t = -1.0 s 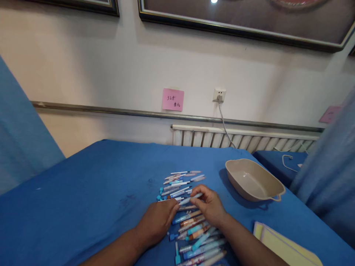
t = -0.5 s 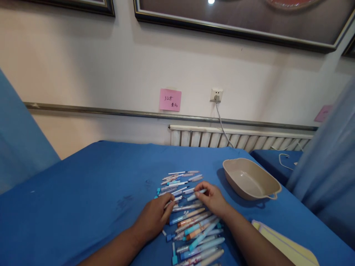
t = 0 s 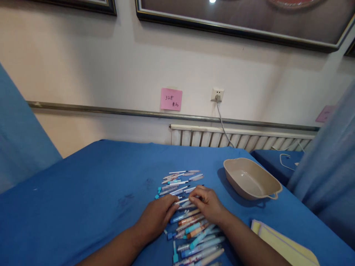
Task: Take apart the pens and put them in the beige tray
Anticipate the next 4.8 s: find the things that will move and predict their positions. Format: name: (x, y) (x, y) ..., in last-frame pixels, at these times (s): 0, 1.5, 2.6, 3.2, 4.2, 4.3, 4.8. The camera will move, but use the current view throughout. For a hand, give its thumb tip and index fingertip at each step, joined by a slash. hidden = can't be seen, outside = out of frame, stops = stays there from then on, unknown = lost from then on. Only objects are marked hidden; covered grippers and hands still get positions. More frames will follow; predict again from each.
white-grey pen: (186, 206) (184, 200) (185, 203) (185, 203) (194, 190) (194, 190) (194, 196)
left hand: (178, 206)/(180, 206) (175, 201)/(177, 203) (179, 210)/(178, 208) (179, 209)/(176, 212) (177, 205)/(176, 207) (178, 206)/(177, 208) (178, 205)/(175, 212)
right hand: (192, 198)/(191, 203) (194, 196)/(193, 199) (187, 204)/(188, 205) (187, 206)/(187, 204) (201, 188)/(202, 189) (201, 188)/(203, 190) (195, 196)/(197, 196)

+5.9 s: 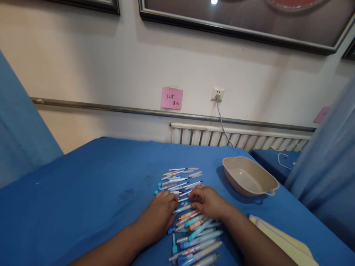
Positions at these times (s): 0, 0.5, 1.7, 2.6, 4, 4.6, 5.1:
blue and beige pen: (183, 208) (183, 195) (187, 197) (190, 192) (200, 193) stops
left hand: (177, 213)/(179, 212) (177, 201)/(178, 198) (178, 203)/(178, 203) (176, 198)/(173, 208) (176, 205)/(176, 204) (177, 196)/(178, 194) (177, 191)/(180, 186)
right hand: (193, 207)/(189, 202) (190, 196)/(187, 198) (187, 201)/(185, 199) (193, 194)/(192, 193) (204, 200)/(198, 191) (202, 204)/(195, 192) (201, 205)/(195, 187)

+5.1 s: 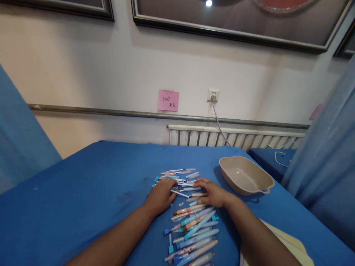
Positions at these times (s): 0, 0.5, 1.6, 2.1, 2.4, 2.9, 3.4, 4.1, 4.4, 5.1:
orange and peach pen: (189, 209) (189, 209) (178, 198) (178, 203) (179, 200) (181, 201) (182, 201) (183, 199) (184, 197) (190, 195)
left hand: (174, 192)/(178, 188) (177, 210)/(182, 209) (175, 203)/(175, 200) (178, 204)/(174, 210) (175, 201)/(172, 206) (175, 203)/(175, 206) (176, 205)/(176, 206) (175, 201)/(173, 206) (174, 201)/(173, 206) (174, 204)/(173, 202)
right hand: (199, 205)/(193, 188) (199, 204)/(192, 189) (184, 200)/(182, 202) (181, 204)/(182, 208) (183, 201)/(183, 204) (183, 202)/(182, 204) (183, 205)/(181, 203) (184, 204)/(184, 194) (185, 201)/(185, 191) (191, 197)/(191, 196)

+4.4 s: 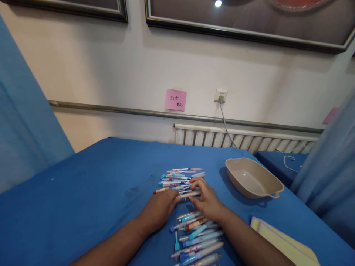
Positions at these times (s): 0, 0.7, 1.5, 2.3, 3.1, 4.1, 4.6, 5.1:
white patterned pen: (189, 214) (189, 214) (189, 214) (189, 207) (184, 199) (184, 198) (191, 194) (191, 195)
left hand: (180, 199)/(179, 203) (180, 201)/(178, 199) (181, 207)/(180, 200) (185, 208)/(186, 204) (182, 201)/(180, 205) (182, 201)/(180, 205) (180, 200)/(178, 202) (179, 199)/(177, 202)
right hand: (191, 199)/(191, 189) (196, 196)/(197, 194) (198, 210)/(196, 202) (194, 212)/(192, 207) (190, 201)/(188, 201) (189, 197)/(189, 201) (190, 198)/(190, 180) (202, 196)/(199, 194)

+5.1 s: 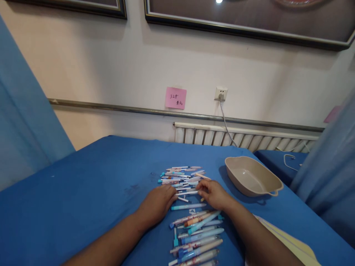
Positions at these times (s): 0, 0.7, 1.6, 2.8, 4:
teal and white pen: (187, 206) (187, 206) (187, 198) (188, 192) hidden
left hand: (178, 196)/(176, 200) (176, 195)/(176, 196) (182, 201)/(181, 200) (179, 195)/(179, 196) (181, 203)/(183, 198)
right hand: (201, 193)/(198, 192) (200, 194)/(196, 191) (190, 186)/(192, 198) (194, 184)/(192, 183) (191, 193)/(193, 193)

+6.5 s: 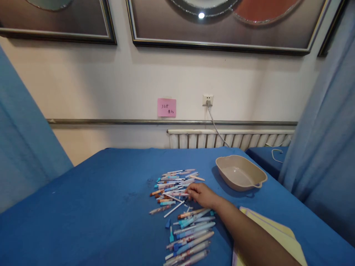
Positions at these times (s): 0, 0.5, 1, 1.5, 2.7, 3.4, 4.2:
pink patterned pen with blue cap: (180, 194) (182, 200) (178, 202) (180, 199) (179, 200) (181, 196) hidden
right hand: (189, 192)/(186, 196) (182, 191)/(183, 196) (180, 198)/(186, 200) (180, 202)/(183, 197) (183, 191)/(185, 197) (186, 191)/(189, 195) (192, 207)/(191, 205)

